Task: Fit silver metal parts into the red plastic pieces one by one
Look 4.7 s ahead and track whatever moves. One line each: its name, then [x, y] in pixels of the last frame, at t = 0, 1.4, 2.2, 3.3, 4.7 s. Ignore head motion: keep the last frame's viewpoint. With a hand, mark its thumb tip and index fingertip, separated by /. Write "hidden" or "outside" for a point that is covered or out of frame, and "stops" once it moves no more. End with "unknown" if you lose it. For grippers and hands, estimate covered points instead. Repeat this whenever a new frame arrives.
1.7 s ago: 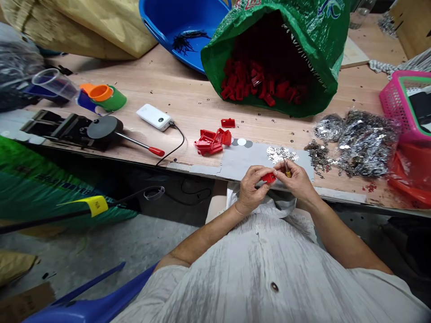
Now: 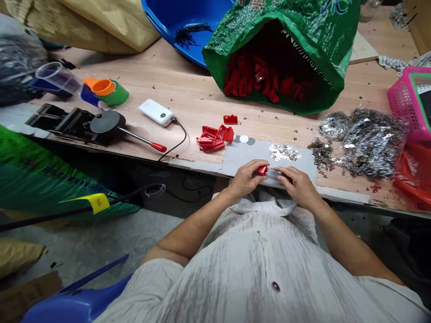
red plastic piece: [263, 170] [259, 171] [273, 180] hidden hidden
small yellow-handled screwdriver: [286, 176] [281, 174] hidden [336, 175] [287, 175]
left hand: [268, 178]/[272, 166] [268, 179]/[266, 168] [269, 173]/[264, 180] [241, 160]/[241, 155] [265, 179]/[274, 171]
right hand: [279, 176]/[272, 170] [280, 179]/[275, 174] [280, 179]/[270, 176] [324, 173]/[325, 173] [278, 175]/[275, 175]

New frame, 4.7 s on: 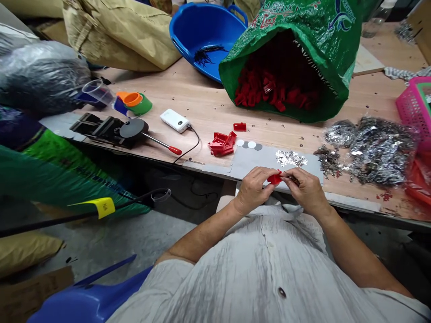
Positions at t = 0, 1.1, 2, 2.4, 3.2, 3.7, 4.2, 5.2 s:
red plastic piece: [275, 179] [279, 191] [267, 179] [264, 177] [272, 173] [270, 173] [268, 174] [267, 175]
small yellow-handled screwdriver: [292, 179] [296, 184] [298, 163] [297, 167] [295, 179] [290, 174] [286, 181] [288, 178]
left hand: [272, 182]/[280, 174] [281, 193]/[285, 187] [267, 182]/[265, 171] [265, 178]/[263, 168] [275, 175]/[273, 160] [277, 182]/[273, 168] [275, 182]/[277, 172] [276, 180]/[271, 172]
right hand: [284, 177]/[281, 178] [285, 188]/[290, 186] [291, 165]/[289, 164] [287, 162]/[286, 162] [281, 179]/[280, 181] [287, 180]/[280, 169] [281, 182]/[275, 181] [285, 182]/[280, 176]

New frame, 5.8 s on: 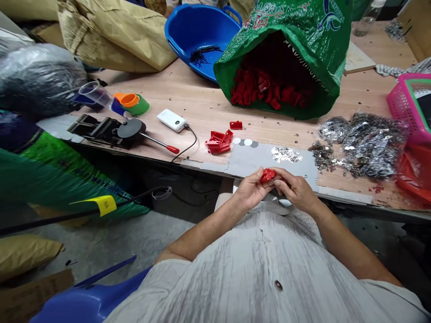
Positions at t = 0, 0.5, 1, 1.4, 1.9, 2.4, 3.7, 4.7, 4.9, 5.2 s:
red plastic piece: [268, 175] [260, 170] [262, 172] [262, 172] [262, 172] [263, 172] [263, 172] [267, 175] stops
left hand: [263, 168]/[268, 170] [268, 178]/[265, 166] [267, 180]/[269, 171] [267, 180]/[269, 171] [267, 180]/[269, 171] [267, 180]/[269, 171] [267, 180]/[269, 171] [263, 167]/[266, 170] stops
right hand: [275, 182]/[268, 170] [278, 177]/[274, 175] [274, 178]/[270, 177] [275, 178]/[270, 178] [275, 178]/[270, 178] [272, 178]/[269, 179] [273, 177]/[270, 179] [274, 180]/[268, 170] [274, 180]/[268, 171] [279, 174]/[269, 175]

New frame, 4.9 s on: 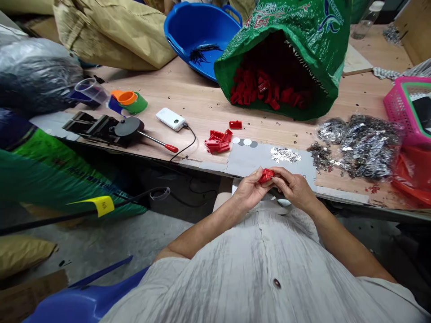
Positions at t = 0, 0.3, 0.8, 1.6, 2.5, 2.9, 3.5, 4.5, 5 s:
red plastic piece: [267, 175] [269, 177] [261, 189] hidden hidden hidden hidden hidden hidden
red plastic piece: hidden hidden hidden hidden [223, 147] [239, 149] [260, 165] [268, 169] [268, 175]
small yellow-handled screwdriver: hidden hidden [326, 163] [328, 172] [333, 170] [335, 171] [302, 170] [299, 174] [287, 180]
left hand: [262, 168]/[265, 171] [264, 169]/[265, 174] [261, 188]/[258, 185] [261, 176]/[257, 179] [227, 153]/[227, 148] [242, 154]/[242, 155] [260, 169]/[261, 163] [272, 170]/[271, 159] [277, 182]/[273, 168]
right hand: [273, 180]/[267, 171] [278, 174]/[268, 175] [317, 162]/[314, 160] [322, 171]/[319, 171] [323, 172]/[325, 169] [324, 171]/[324, 168] [289, 168]/[289, 168] [285, 173]/[285, 172] [279, 178]/[275, 178]

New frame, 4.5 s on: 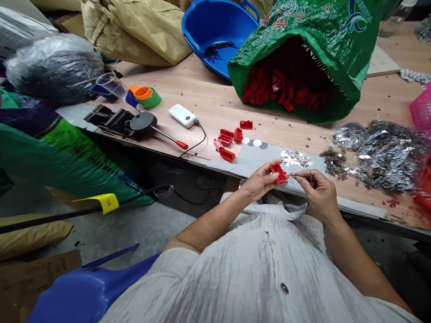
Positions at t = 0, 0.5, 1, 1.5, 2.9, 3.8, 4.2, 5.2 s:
red plastic piece: [279, 173] [278, 179] [278, 183] [280, 190] [266, 171] [274, 169] [275, 170] [272, 173]
small yellow-handled screwdriver: [312, 181] [299, 186] [303, 182] [298, 183] [292, 160] [297, 175] [297, 178] [291, 181]
left hand: [283, 174]/[282, 163] [287, 187]/[284, 173] [284, 187]/[284, 176] [288, 193]/[290, 184] [270, 176]/[266, 161] [276, 172]/[275, 158] [277, 174]/[279, 160] [277, 182]/[282, 170]
right hand: [297, 178]/[296, 177] [290, 183]/[286, 183] [292, 181]/[286, 180] [285, 185]/[292, 185] [288, 162]/[286, 163] [283, 175]/[282, 177] [283, 177]/[282, 179] [285, 182]/[279, 179]

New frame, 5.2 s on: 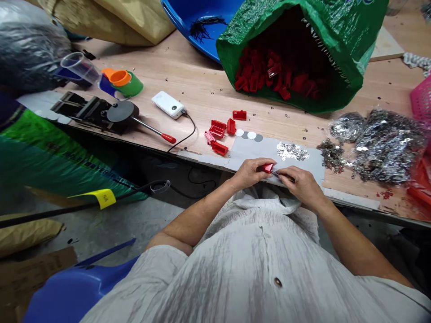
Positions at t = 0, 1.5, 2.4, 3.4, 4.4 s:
red plastic piece: [267, 168] [271, 176] [260, 189] hidden hidden
red plastic piece: [220, 148] [220, 148] [220, 148] [219, 151] [262, 167]
small yellow-handled screwdriver: [286, 176] hidden [326, 180] [338, 166] [309, 170]
left hand: [272, 177]/[277, 165] [268, 167]/[268, 173] [263, 184]/[259, 184] [228, 157]/[219, 146] [255, 160]/[262, 161]
right hand: [281, 176]/[274, 174] [278, 184]/[271, 170] [314, 176]/[312, 172] [328, 166]/[330, 164] [294, 170]/[294, 169]

